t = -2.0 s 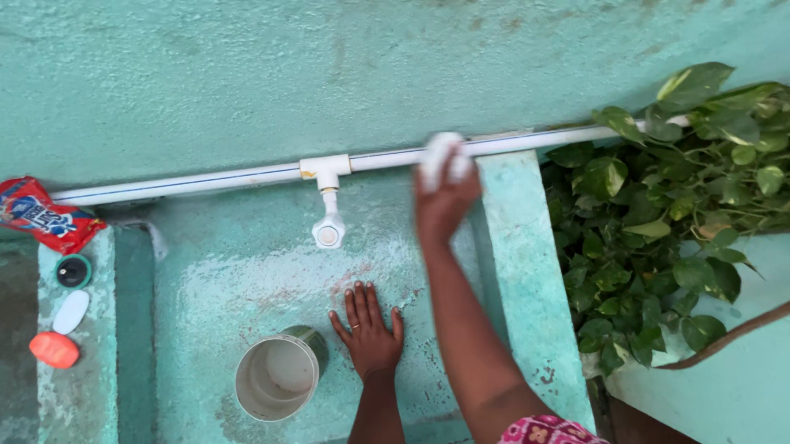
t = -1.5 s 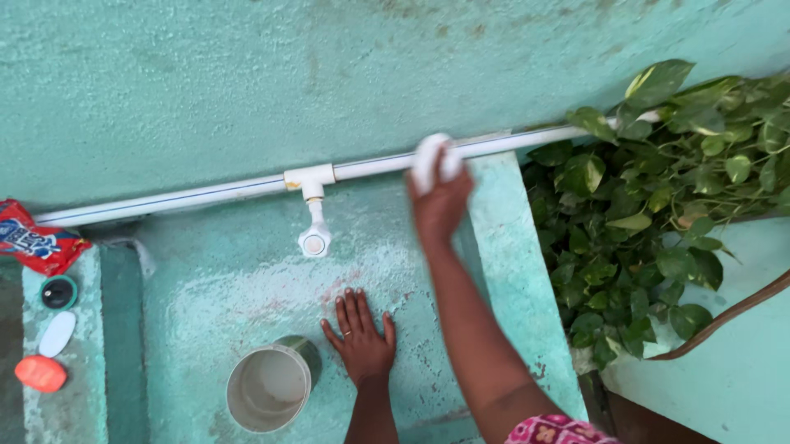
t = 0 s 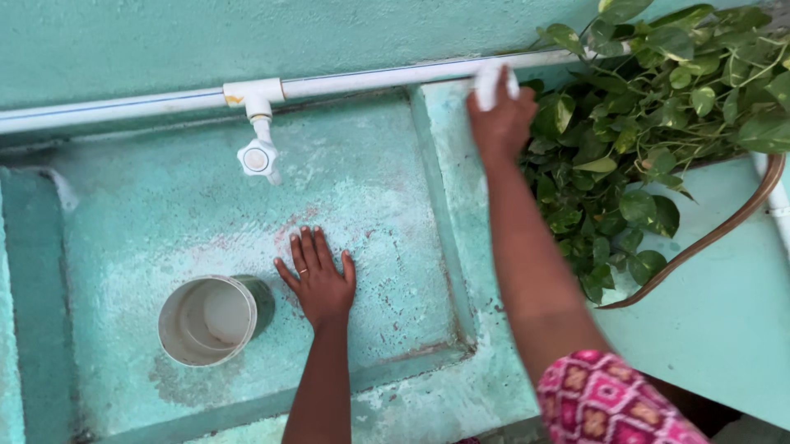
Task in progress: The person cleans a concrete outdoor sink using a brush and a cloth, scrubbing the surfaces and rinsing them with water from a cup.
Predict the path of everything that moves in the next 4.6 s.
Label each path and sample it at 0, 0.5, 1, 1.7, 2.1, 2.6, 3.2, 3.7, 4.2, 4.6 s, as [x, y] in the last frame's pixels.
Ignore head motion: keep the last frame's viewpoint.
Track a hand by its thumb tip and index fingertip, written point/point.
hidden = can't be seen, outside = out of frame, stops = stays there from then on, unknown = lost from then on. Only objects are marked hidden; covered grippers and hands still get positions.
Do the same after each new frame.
white oval scrub brush: [494, 86] [482, 163] [468, 102] [439, 188] [418, 124] [418, 141] [482, 102] [465, 95] [439, 101] [461, 105]
right hand: [461, 104]/[495, 72] [463, 184]/[481, 141] [448, 126]/[473, 83] [422, 198]/[422, 174] [404, 147]/[407, 117] [419, 177]/[416, 128] [459, 130]/[489, 88] [457, 130]/[457, 78] [456, 135]/[430, 97] [456, 132]/[454, 89]

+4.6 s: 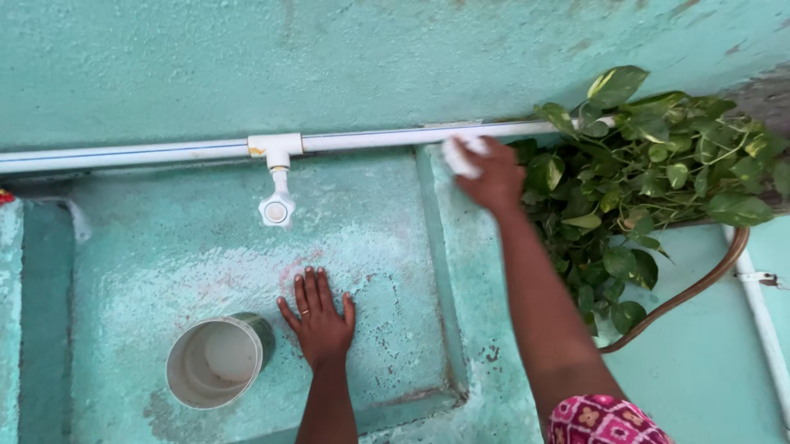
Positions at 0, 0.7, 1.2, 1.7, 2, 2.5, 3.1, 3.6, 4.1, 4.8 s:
white oval scrub brush: [465, 154] [478, 150] [505, 156] [464, 186] [464, 225] [475, 238] [489, 259] [479, 207] [472, 162] [468, 220]
left hand: [343, 291]/[318, 267] [344, 291]/[318, 266] [342, 290]/[316, 265] [342, 292]/[317, 267] [337, 294]/[323, 272] [186, 310]/[192, 298] [407, 289]/[382, 259] [386, 325]/[319, 284] [391, 325]/[323, 285] [392, 320]/[322, 282]
right hand: [459, 179]/[460, 140] [455, 164]/[486, 132] [475, 170]/[503, 141] [445, 202]/[468, 161] [443, 242]/[467, 201] [452, 258]/[479, 216] [460, 273]/[486, 233] [453, 228]/[478, 187] [446, 183]/[486, 150] [454, 239]/[469, 197]

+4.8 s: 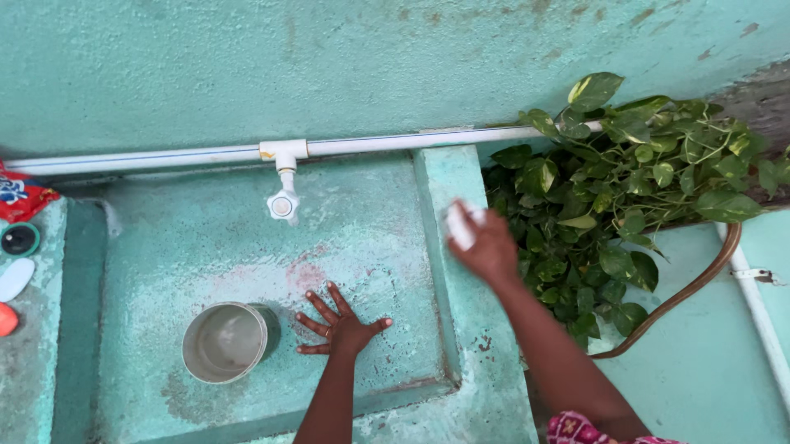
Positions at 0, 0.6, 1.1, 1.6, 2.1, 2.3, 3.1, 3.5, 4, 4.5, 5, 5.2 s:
white oval scrub brush: [464, 224] [477, 222] [458, 234] [451, 229] [448, 203] [485, 218] [475, 164] [479, 229] [446, 244] [432, 202] [441, 164] [454, 249]
right hand: [451, 242]/[465, 203] [459, 235]/[474, 196] [444, 241]/[464, 205] [440, 236]/[449, 193] [435, 221]/[444, 179] [469, 235]/[482, 195] [454, 186]/[473, 147] [462, 240]/[474, 199] [430, 260]/[432, 216] [418, 221]/[423, 178] [423, 187]/[437, 144] [437, 262]/[446, 221]

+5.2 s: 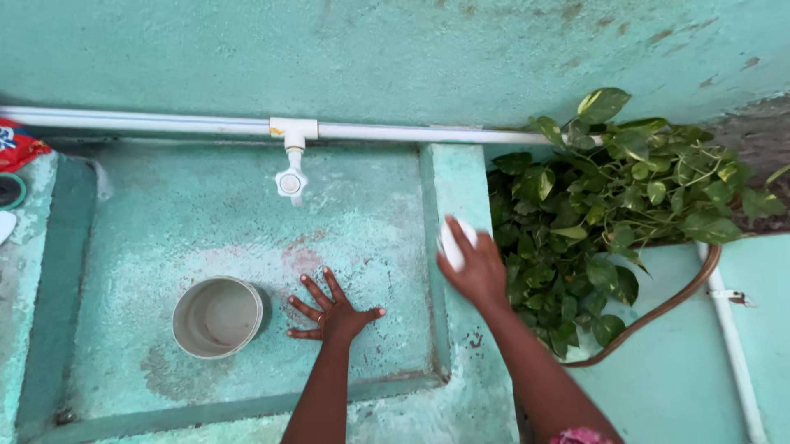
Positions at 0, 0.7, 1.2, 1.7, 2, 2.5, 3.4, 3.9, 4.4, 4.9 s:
white oval scrub brush: [457, 243] [492, 236] [439, 160] [470, 244] [481, 166] [461, 250] [475, 282] [469, 279] [468, 312] [466, 330]
plastic cup with green label: [221, 317] [221, 317] [221, 317] [221, 317] [221, 317] [221, 317] [300, 287] [331, 301] stops
left hand: [388, 313]/[323, 270] [389, 313]/[323, 272] [390, 315]/[325, 272] [387, 317]/[321, 274] [388, 317]/[322, 273] [340, 294]/[324, 275] [329, 281]/[336, 282] [357, 250]/[364, 260] [364, 360]/[363, 353] [317, 387]/[304, 394]
right hand: [438, 255]/[451, 214] [472, 242]/[493, 206] [426, 173]/[443, 133] [451, 248]/[476, 209] [457, 179]/[484, 146] [441, 261]/[467, 226] [451, 290]/[479, 255] [446, 285]/[472, 252] [449, 323]/[468, 284] [448, 339]/[465, 298]

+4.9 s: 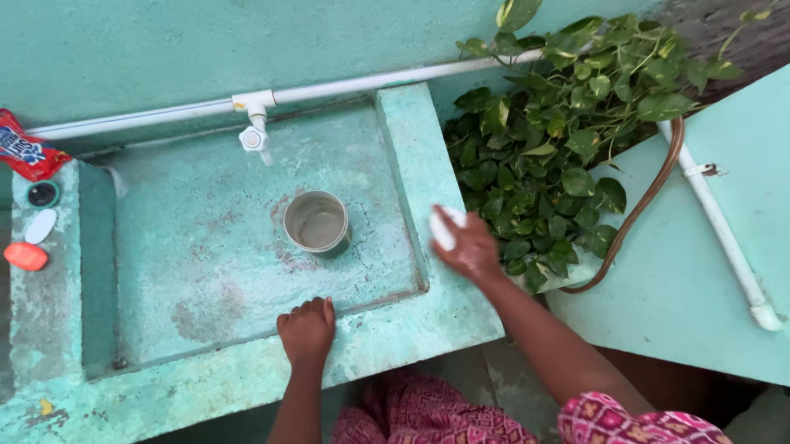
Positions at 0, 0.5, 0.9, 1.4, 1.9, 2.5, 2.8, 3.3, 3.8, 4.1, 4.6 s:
white oval scrub brush: [446, 227] [444, 258] [436, 228] [451, 180] [437, 153] [442, 132] [421, 201] [416, 160] [403, 112] [398, 156] [432, 143]
right hand: [431, 238]/[438, 199] [432, 268]/[441, 229] [424, 251]/[432, 212] [435, 201]/[446, 165] [422, 173]/[432, 133] [425, 152]/[435, 114] [416, 218]/[409, 180] [408, 183]/[411, 141] [391, 131]/[397, 91] [391, 179]/[386, 137] [419, 160]/[424, 123]

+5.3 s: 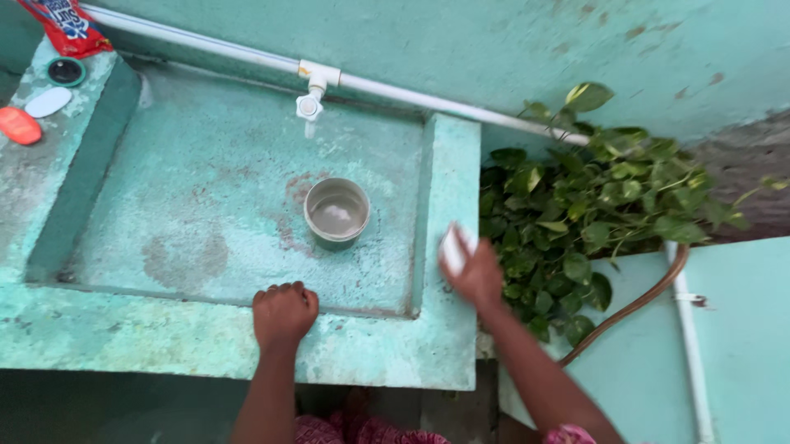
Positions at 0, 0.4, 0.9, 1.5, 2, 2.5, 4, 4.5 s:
white oval scrub brush: [457, 249] [464, 170] [478, 227] [470, 250] [463, 130] [436, 284] [420, 302] [412, 285]
plastic cup with green label: [337, 212] [337, 212] [337, 212] [337, 212] [337, 212] [337, 212] [190, 308] [221, 256]
left hand: [303, 293]/[297, 301] [302, 295]/[295, 304] [304, 291]/[298, 301] [305, 295]/[298, 304] [304, 293]/[297, 302] [306, 296]/[298, 300] [194, 354]/[208, 334] [296, 264]/[305, 233]
right hand: [440, 261]/[458, 227] [441, 185]/[462, 151] [458, 233]/[483, 202] [454, 253]/[476, 219] [441, 142]/[463, 111] [424, 295]/[424, 255] [409, 322]/[412, 279] [414, 315]/[410, 264]

